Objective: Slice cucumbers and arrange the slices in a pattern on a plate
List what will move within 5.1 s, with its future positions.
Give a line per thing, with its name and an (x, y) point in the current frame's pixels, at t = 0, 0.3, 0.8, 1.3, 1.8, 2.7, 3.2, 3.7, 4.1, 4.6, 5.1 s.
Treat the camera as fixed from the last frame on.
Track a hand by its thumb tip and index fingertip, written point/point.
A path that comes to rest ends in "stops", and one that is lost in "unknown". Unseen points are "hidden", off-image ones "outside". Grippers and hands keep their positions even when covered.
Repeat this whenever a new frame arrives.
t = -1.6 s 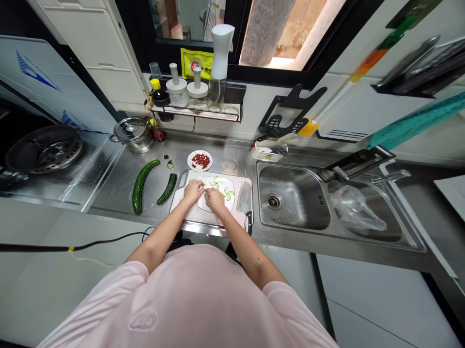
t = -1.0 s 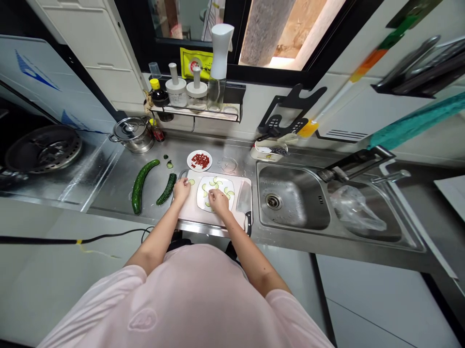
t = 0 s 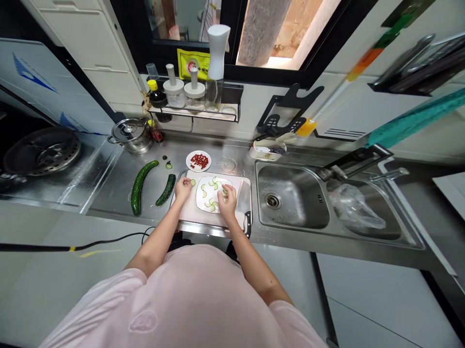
thin cucumber slice: (193, 182) (202, 185) (209, 186) (211, 188) (211, 190) (208, 187) (208, 187) (208, 186) (205, 187) stops
left hand: (191, 184)/(191, 181) (200, 185)/(199, 182) (208, 189)/(207, 185) (205, 186)/(210, 189) (207, 185)/(215, 195) (209, 193)/(204, 185) (209, 192)/(207, 184) (208, 192)/(205, 185) (204, 192)/(202, 187) (201, 191)/(202, 190) (200, 191)/(202, 189)
right hand: (221, 193)/(221, 186) (219, 190)/(217, 185) (213, 187)/(211, 186) (217, 185)/(215, 186) (216, 186)/(215, 188) (213, 188)/(212, 190) (213, 188)/(212, 190) (212, 188)/(210, 188) (211, 188)/(209, 187) stops

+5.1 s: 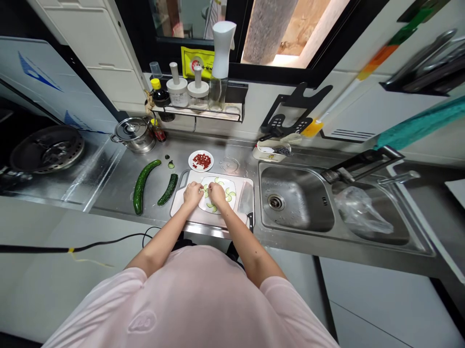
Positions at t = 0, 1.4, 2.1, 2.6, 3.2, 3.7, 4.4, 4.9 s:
left hand: (202, 191)/(204, 189) (202, 192)/(206, 191) (204, 193)/(207, 193) (204, 194)/(206, 194) (204, 194)/(206, 195) (204, 193)/(207, 192) (193, 169)/(195, 167) (193, 166)/(194, 165)
right hand: (210, 188)/(209, 188) (212, 189)/(212, 189) (212, 190)/(212, 190) (212, 190)/(212, 190) (215, 192)/(215, 193) (231, 201)/(229, 201) (238, 205)/(235, 205) (238, 203)/(236, 204)

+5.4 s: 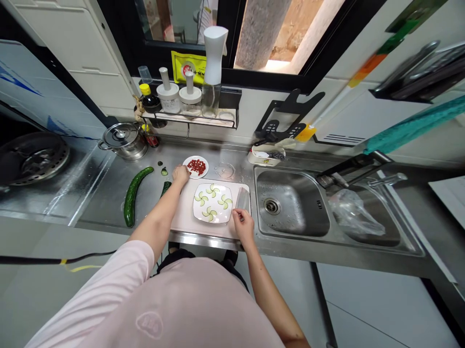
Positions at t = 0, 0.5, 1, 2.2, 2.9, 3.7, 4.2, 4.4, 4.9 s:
small red chili piece: hidden (190, 171) (207, 180) (213, 185) stops
left hand: (188, 171)/(186, 171) (191, 171)/(191, 172) (208, 178)/(206, 181) (208, 186)/(208, 184) (209, 189)/(210, 188) stops
right hand: (235, 212)/(232, 212) (233, 208)/(231, 208) (218, 186)/(216, 186) (216, 187)/(214, 187) stops

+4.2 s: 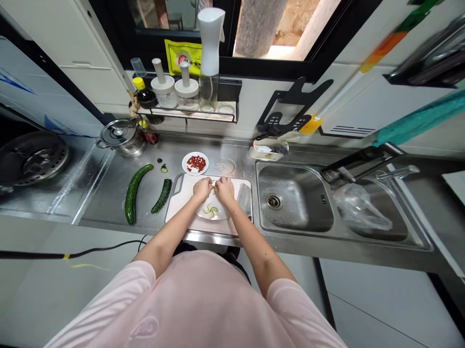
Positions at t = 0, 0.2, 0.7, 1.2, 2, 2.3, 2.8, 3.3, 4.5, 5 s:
small red chili piece: hidden hidden hidden hidden hidden hidden hidden (191, 167) (201, 171) (220, 186)
left hand: (211, 186)/(211, 184) (211, 186)/(211, 183) (211, 186)/(212, 184) (205, 184)/(206, 181) (190, 172)/(190, 170) (189, 169)/(190, 168) (192, 167)/(191, 167) (192, 168)/(192, 169) (205, 174)/(203, 170) (221, 188)/(219, 182)
right hand: (216, 186)/(216, 185) (216, 186)/(217, 186) (216, 186)/(216, 186) (223, 186)/(221, 185) (230, 203)/(229, 202) (229, 204)/(227, 204) (232, 205)/(230, 204) (231, 205)/(230, 205) (229, 197)/(227, 198) (224, 188)/(223, 188)

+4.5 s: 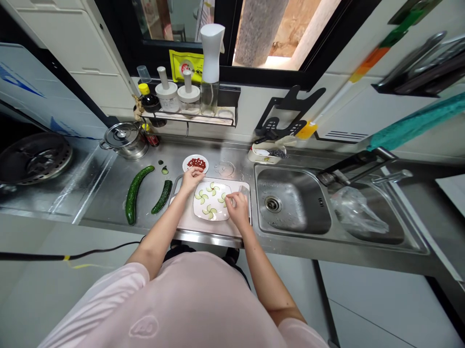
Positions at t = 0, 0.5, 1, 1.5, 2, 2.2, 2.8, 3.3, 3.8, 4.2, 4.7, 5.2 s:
small red chili piece: (201, 172) (220, 187) (223, 190) (228, 196) (223, 201) stops
left hand: (205, 175)/(203, 171) (220, 189)/(219, 183) (223, 193)/(223, 186) (215, 199)/(219, 195) (218, 204)/(222, 202) stops
right hand: (228, 198)/(226, 199) (223, 189)/(222, 189) (225, 190)/(224, 192) (230, 196)/(229, 196) (227, 200)/(226, 202) (226, 200)/(226, 202) (226, 200)/(226, 201) (227, 200)/(227, 200) (228, 199)/(228, 198) stops

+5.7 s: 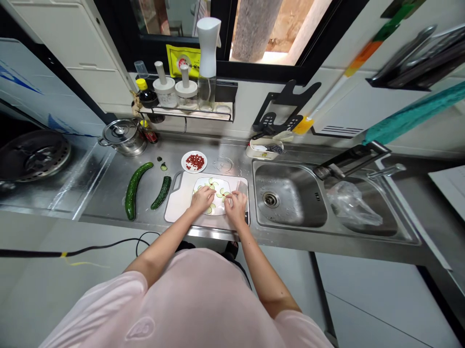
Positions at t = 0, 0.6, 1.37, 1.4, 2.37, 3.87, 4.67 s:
small red chili piece: hidden hidden hidden hidden hidden (214, 192) (210, 203)
left hand: (213, 195)/(216, 193) (193, 174)/(193, 172) (194, 168)/(193, 168) (194, 168)/(194, 168) unknown
right hand: (227, 199)/(226, 198) (227, 202)/(227, 201) (231, 201)/(230, 200) (231, 201)/(230, 200) (231, 200)/(230, 200) (217, 194)/(216, 195) (212, 204)/(211, 205)

